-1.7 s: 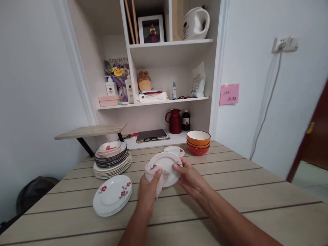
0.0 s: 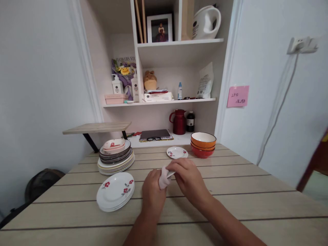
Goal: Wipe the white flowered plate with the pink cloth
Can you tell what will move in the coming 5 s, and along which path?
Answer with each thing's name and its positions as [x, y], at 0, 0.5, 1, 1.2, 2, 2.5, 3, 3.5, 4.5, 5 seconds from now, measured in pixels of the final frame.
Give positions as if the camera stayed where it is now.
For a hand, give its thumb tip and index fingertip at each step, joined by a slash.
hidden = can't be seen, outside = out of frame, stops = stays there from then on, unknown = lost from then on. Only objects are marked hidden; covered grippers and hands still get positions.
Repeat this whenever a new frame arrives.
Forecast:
pink cloth: [163, 178] [160, 178] [162, 174] [164, 176] [159, 176] [161, 174] [158, 171] [157, 173] [161, 179] [160, 176]
left hand: [163, 177]/[167, 175] [167, 171]/[164, 167] [168, 174]/[165, 169] [166, 179]/[167, 175] [168, 170]/[164, 164] [168, 175]/[165, 169] [165, 171]/[159, 162] [158, 169]/[150, 162] [162, 168]/[161, 168] [163, 173]/[162, 169]
right hand: [177, 170]/[166, 168] [177, 166]/[178, 161] [177, 167]/[175, 157] [179, 169]/[170, 168] [177, 165]/[178, 158] [177, 169]/[175, 164] [174, 173]/[172, 166] [172, 175]/[170, 167] [175, 168]/[174, 161] [174, 169]/[171, 158]

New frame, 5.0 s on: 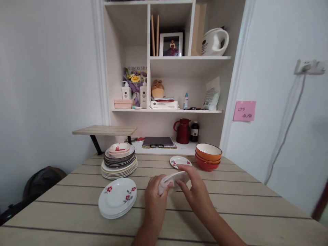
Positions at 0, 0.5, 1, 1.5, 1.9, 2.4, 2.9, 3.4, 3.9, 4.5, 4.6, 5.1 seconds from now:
white plate with red flowers: [175, 180] [175, 188] [174, 183] [173, 179] [176, 186] [177, 183] [176, 180] [175, 183] [177, 182] [176, 184] [177, 190] [177, 182]
pink cloth: [165, 185] [168, 186] [164, 184] [165, 186] [171, 189] [167, 186] [165, 185] [168, 187] [169, 189] [170, 189] [169, 187] [168, 186]
left hand: [167, 183]/[167, 178] [173, 186]/[170, 182] [168, 179]/[166, 176] [167, 178]/[166, 179] [167, 188]/[174, 182] [171, 180]/[167, 179] [169, 178]/[167, 179] [172, 187]/[171, 181] [171, 179]/[169, 180] [169, 188]/[174, 182] [172, 187]/[171, 181] [171, 180]/[168, 177]
right hand: [179, 180]/[178, 168] [180, 182]/[176, 183] [181, 175]/[180, 172] [182, 173]/[181, 167] [181, 181]/[173, 182] [183, 175]/[182, 173] [182, 174]/[181, 168] [179, 181]/[173, 180] [185, 172]/[184, 170] [179, 182]/[172, 182] [179, 182]/[174, 181] [186, 172]/[184, 170]

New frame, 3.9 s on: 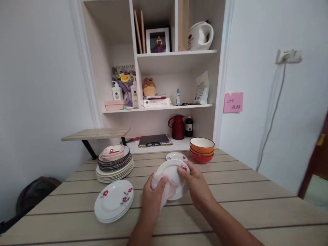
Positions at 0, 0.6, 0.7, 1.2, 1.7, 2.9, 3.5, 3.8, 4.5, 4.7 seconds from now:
white plate with red flowers: [172, 179] [171, 181] [172, 186] [172, 179] [171, 181] [171, 179] stops
left hand: [166, 177]/[164, 177] [165, 186]/[169, 179] [168, 184]/[166, 178] [166, 177]/[164, 175] [166, 184]/[168, 178] [166, 184]/[167, 178] [163, 176]/[162, 176] [164, 184]/[166, 179] [165, 176]/[163, 176] [162, 176]/[161, 177]
right hand: [178, 168]/[178, 166] [174, 179]/[167, 179] [174, 178]/[168, 178] [179, 168]/[178, 166] [174, 177]/[170, 179] [175, 176]/[171, 179] [175, 170]/[172, 165] [177, 174]/[170, 166] [177, 170]/[177, 168] [175, 173]/[174, 165]

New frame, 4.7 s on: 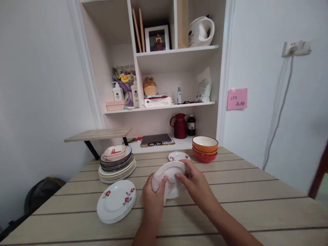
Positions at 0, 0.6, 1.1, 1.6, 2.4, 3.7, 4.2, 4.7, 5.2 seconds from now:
white plate with red flowers: [171, 178] [171, 179] [171, 179] [174, 188] [172, 179] [169, 178] [171, 182] [171, 177] [174, 176]
left hand: [164, 176]/[162, 176] [168, 180]/[164, 178] [163, 175]/[161, 174] [173, 183]/[169, 179] [167, 178]/[165, 174] [161, 176]/[159, 174] [167, 181]/[164, 177] [163, 173]/[161, 171] [166, 182]/[167, 176]
right hand: [177, 173]/[176, 164] [177, 177]/[173, 178] [175, 173]/[174, 167] [174, 178]/[171, 180] [178, 172]/[175, 164] [176, 173]/[174, 165] [178, 176]/[174, 178] [179, 169]/[177, 163] [178, 175]/[174, 170]

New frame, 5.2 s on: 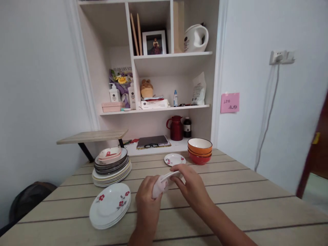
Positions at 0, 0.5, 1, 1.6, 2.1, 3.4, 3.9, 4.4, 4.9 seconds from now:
white plate with red flowers: [170, 178] [167, 183] [166, 179] [167, 186] [167, 183] [170, 189] [173, 193] [175, 194] [172, 196]
pink cloth: [160, 187] [156, 183] [156, 185] [158, 185] [156, 183] [159, 185] [158, 182] [166, 183] [163, 185]
left hand: [162, 185]/[163, 179] [162, 179]/[158, 177] [159, 177]/[156, 176] [164, 183]/[160, 179] [160, 177]/[157, 175] [166, 183]/[162, 180] [163, 181]/[148, 166] [160, 182]/[161, 171] [165, 182]/[162, 178]
right hand: [174, 178]/[170, 173] [172, 178]/[171, 179] [172, 174]/[169, 167] [173, 179]/[168, 182] [173, 174]/[173, 172] [171, 190]/[170, 181] [172, 180]/[174, 180] [173, 176]/[173, 175] [172, 180]/[172, 183]

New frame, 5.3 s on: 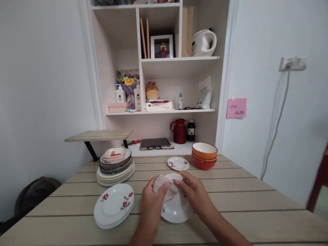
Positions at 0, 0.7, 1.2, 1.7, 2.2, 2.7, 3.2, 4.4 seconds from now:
white plate with red flowers: [176, 198] [172, 190] [171, 186] [174, 185] [173, 194] [172, 195] [173, 193] [173, 197]
left hand: [169, 182]/[163, 177] [164, 178]/[160, 177] [162, 179]/[159, 178] [164, 193]/[171, 182] [170, 184]/[167, 179] [168, 183]/[163, 177] [169, 185]/[166, 179] [166, 184]/[162, 173]
right hand: [175, 180]/[175, 182] [178, 175]/[176, 173] [178, 174]/[175, 171] [180, 187]/[170, 183] [178, 183]/[173, 183] [174, 182]/[171, 180] [177, 181]/[173, 179] [175, 183]/[170, 180]

